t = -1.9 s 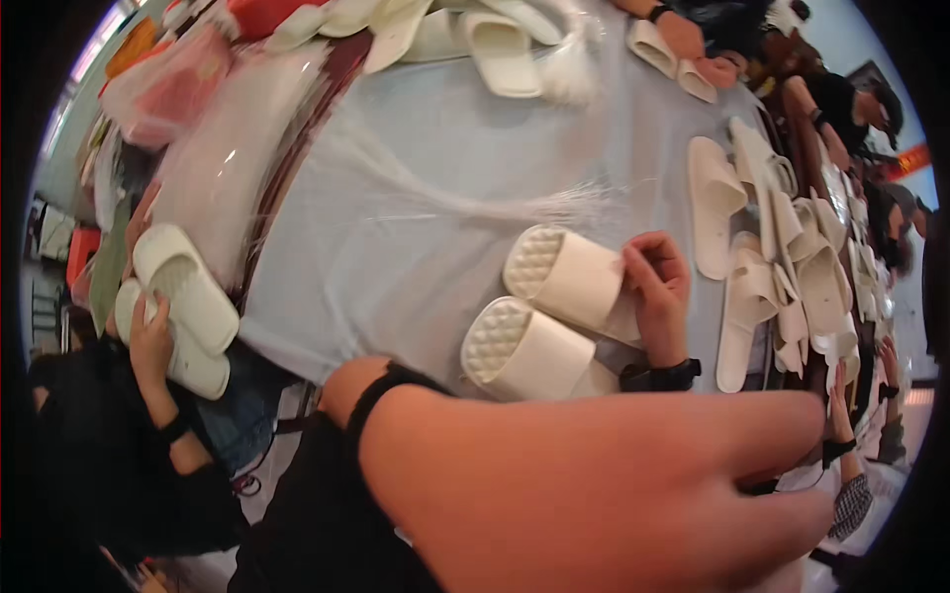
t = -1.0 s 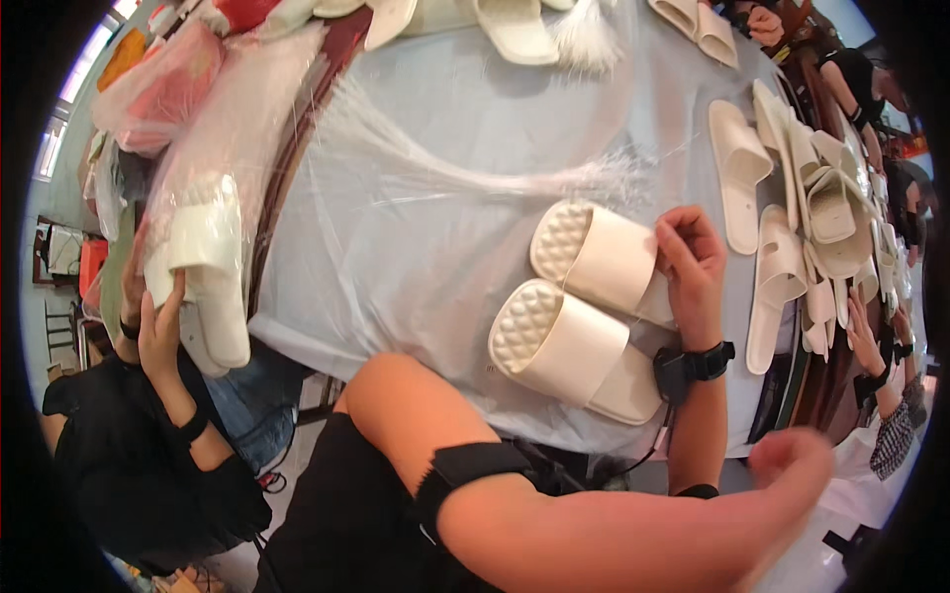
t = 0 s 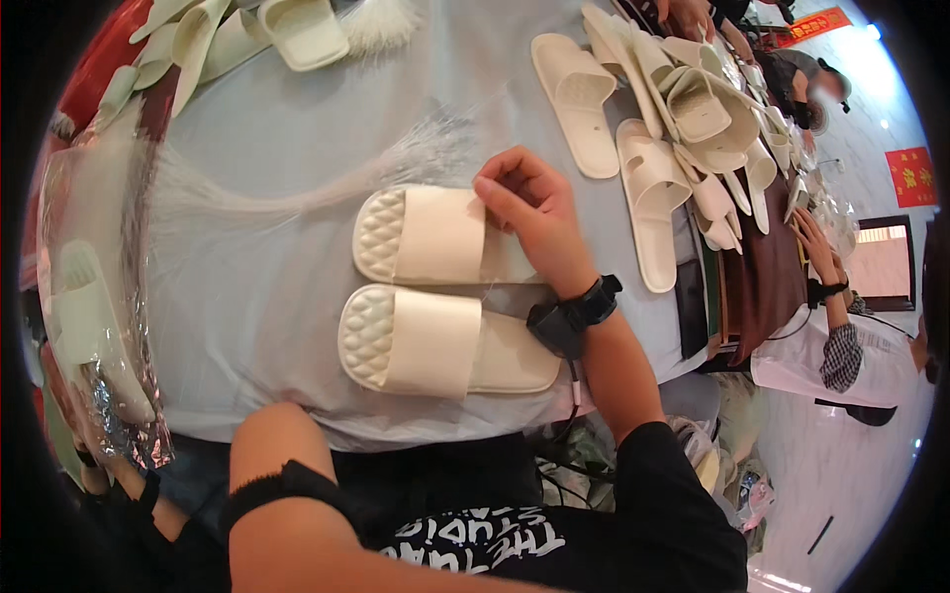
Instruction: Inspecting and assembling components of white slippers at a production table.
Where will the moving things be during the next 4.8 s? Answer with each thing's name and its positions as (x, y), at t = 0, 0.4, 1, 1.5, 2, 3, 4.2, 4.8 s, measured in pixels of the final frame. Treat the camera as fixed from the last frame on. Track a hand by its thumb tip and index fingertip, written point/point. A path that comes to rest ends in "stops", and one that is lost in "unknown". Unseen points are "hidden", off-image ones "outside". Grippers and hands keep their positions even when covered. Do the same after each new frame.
pair of white quilted slippers: (445, 289) (445, 289) (445, 289) (445, 289) (449, 298) (418, 118) (282, 142) (282, 142)
pair of white slide slippers: (655, 193) (655, 193) (655, 193) (655, 193) (655, 193) hidden (644, 170) (663, 156)
right hand: (480, 188)/(484, 186) (469, 194)/(473, 189) (474, 191)/(474, 185) (490, 191)/(488, 190) (516, 289)/(486, 215) (484, 134)/(490, 48) (650, 169)/(669, 169) (659, 170)/(678, 168)

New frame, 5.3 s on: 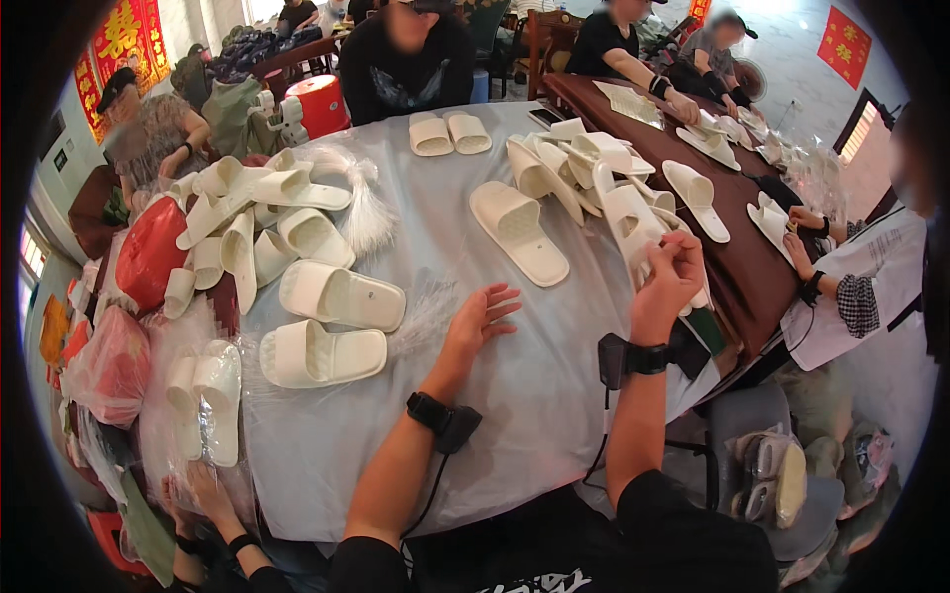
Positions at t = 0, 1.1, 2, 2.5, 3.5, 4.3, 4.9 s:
pair of white slide slippers: (635, 225) (601, 308) (609, 306) (598, 285) (678, 194) (319, 321) (327, 316)
left hand: (479, 292)/(505, 286) (498, 307)/(509, 297) (510, 311)/(520, 300) (506, 311)/(517, 300) (519, 310)/(529, 307) (538, 318)/(538, 312) (529, 324)/(533, 317)
right hand: (652, 244)/(668, 238) (617, 321)/(618, 300) (712, 312)/(720, 277) (622, 273)/(620, 259) (686, 194)/(678, 170) (315, 299)/(290, 271) (521, 233)/(526, 209)

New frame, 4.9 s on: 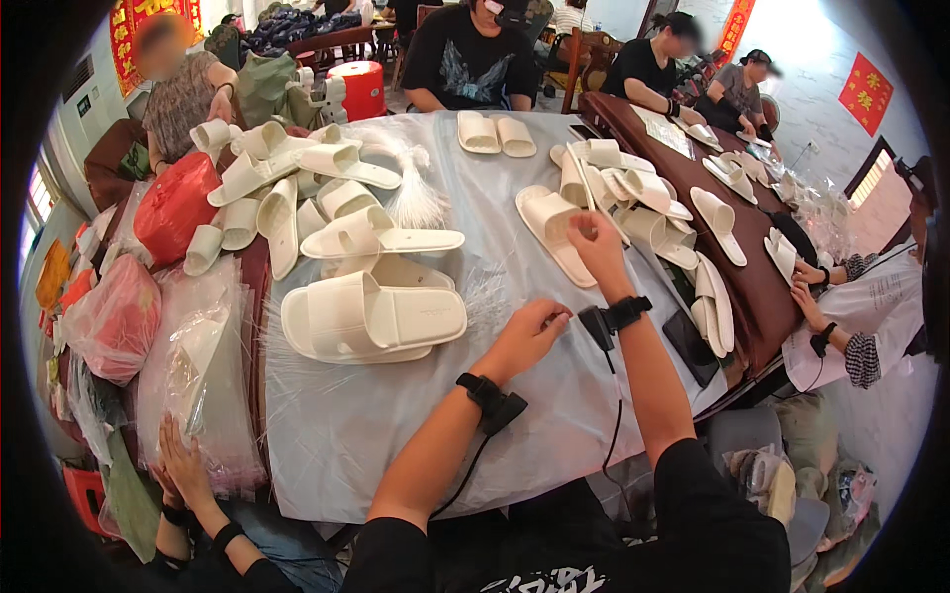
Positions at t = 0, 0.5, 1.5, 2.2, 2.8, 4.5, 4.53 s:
pair of white slide slippers: (557, 225) (553, 211) (500, 266) (533, 277) (421, 241) (355, 279) (355, 279)
left hand: (563, 320)/(566, 315) (556, 323)/(557, 316) (497, 286)/(502, 268) (531, 318)/(530, 283) (548, 310)/(549, 311) (539, 309)/(547, 323) (538, 309)/(546, 323)
right hand: (559, 237)/(565, 215) (545, 245)/(544, 220) (583, 294)/(575, 266) (558, 268)/(546, 247) (440, 237)/(436, 209) (632, 218)/(657, 202) (635, 218)/(659, 201)

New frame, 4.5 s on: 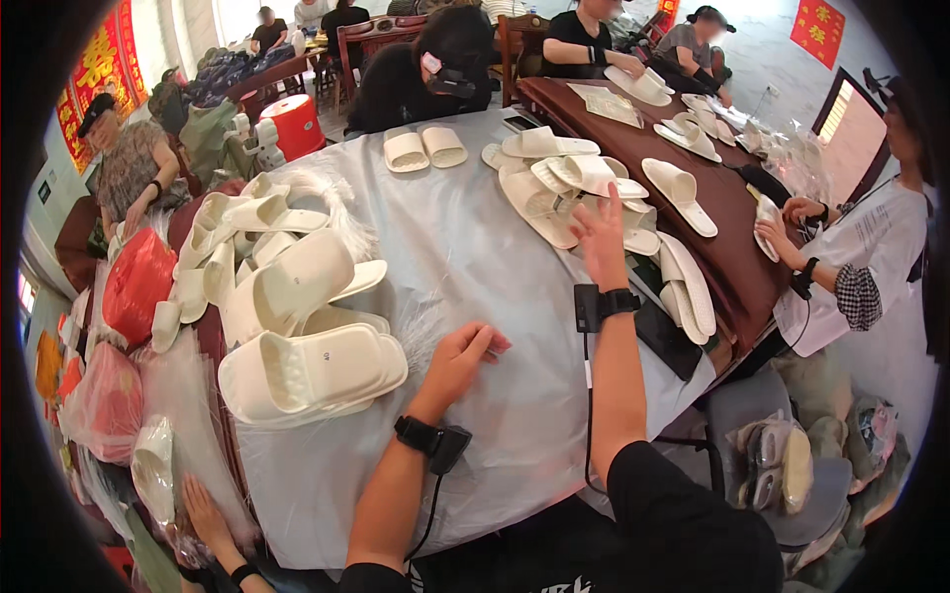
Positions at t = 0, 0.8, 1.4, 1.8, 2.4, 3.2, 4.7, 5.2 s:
pair of white slide slippers: (588, 178) (553, 190) (563, 149) (511, 311) (493, 311) (480, 289) (298, 508) (315, 494)
left hand: (488, 329)/(502, 340) (488, 330)/(502, 340) (486, 327)/(500, 330) (438, 305)/(462, 291) (462, 318)/(440, 286) (452, 305)/(480, 293) (508, 336)/(512, 325) (506, 327)/(509, 318)
right hand: (584, 207)/(610, 182) (562, 222)/(583, 202) (601, 171)/(602, 164) (556, 308)/(549, 298) (526, 305)/(502, 273) (517, 279)/(497, 254) (318, 533)/(301, 488) (346, 495)/(334, 466)

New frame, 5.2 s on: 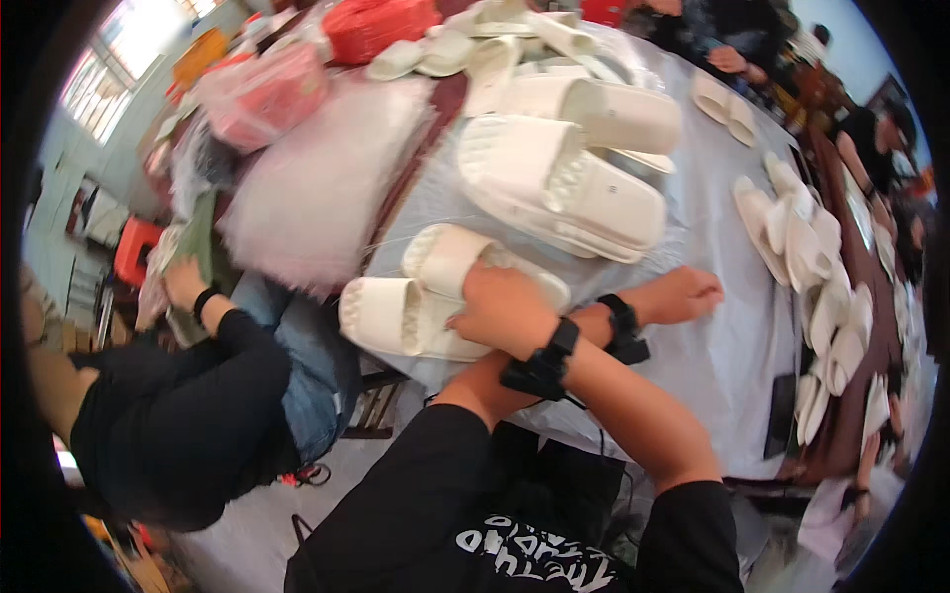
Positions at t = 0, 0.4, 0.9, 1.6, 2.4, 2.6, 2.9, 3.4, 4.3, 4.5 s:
pair of white slide slippers: (441, 296) (530, 290) stops
pair of white slide slippers: (809, 245) (809, 245) (794, 242) (744, 295) (703, 315) (730, 313) (674, 294) (429, 262) (435, 277) (433, 284)
left hand: (706, 294)/(708, 290) (700, 298)/(701, 298) (701, 300)/(703, 301) (701, 291)/(709, 276) (707, 270)/(713, 260) (705, 247)/(713, 261) (714, 263)/(716, 270) (717, 283)/(716, 288) (712, 287)/(713, 286) (709, 286)/(712, 285)
right hand: (469, 319)/(480, 287) (528, 303)/(531, 284) (790, 266)/(811, 236) (776, 263)/(779, 274) (711, 324)/(746, 295) (743, 325)/(781, 303) (719, 310)/(765, 266) (418, 260)/(420, 247) (472, 303)/(475, 254) (488, 322)/(480, 278)

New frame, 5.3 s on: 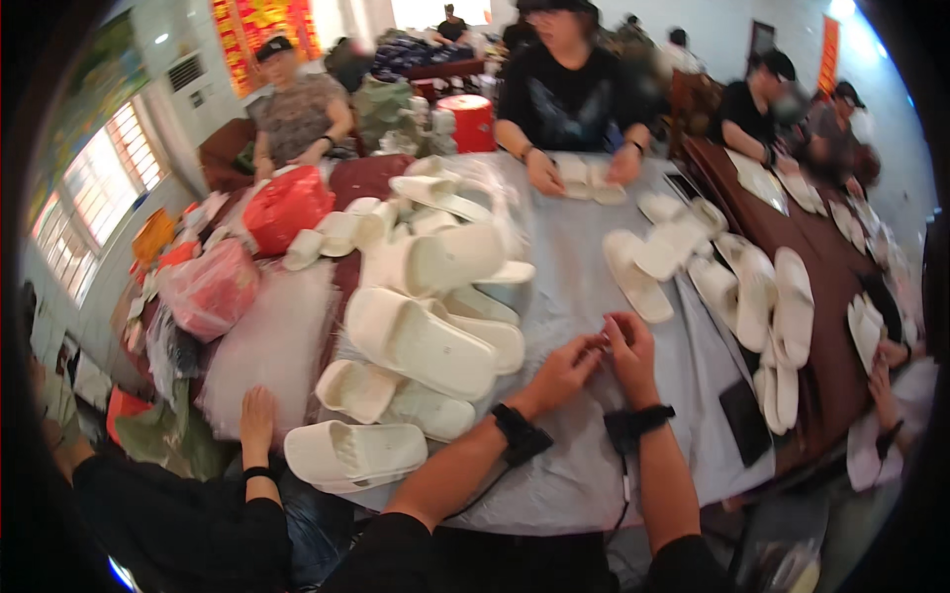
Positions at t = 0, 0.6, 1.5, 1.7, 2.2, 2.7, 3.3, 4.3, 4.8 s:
pair of white slide slippers: (650, 264) (651, 268) (626, 337) (612, 350) (604, 355) (623, 355) (621, 362) (615, 360) (612, 361)
left hand: (598, 355)/(605, 342) (578, 352)/(584, 344) (591, 356)/(582, 321) (597, 360)/(587, 318) (600, 388)/(599, 339) (598, 380)/(596, 329) (601, 380)/(596, 321) (596, 378)/(595, 321) (591, 378)/(597, 323)
right hand: (608, 323)/(608, 318) (629, 334)/(650, 309) (696, 320)/(667, 341) (630, 354)/(627, 369) (634, 334)/(634, 327) (643, 326)/(652, 307) (658, 324)/(661, 311) (647, 336)/(657, 324) (646, 340)/(652, 325)

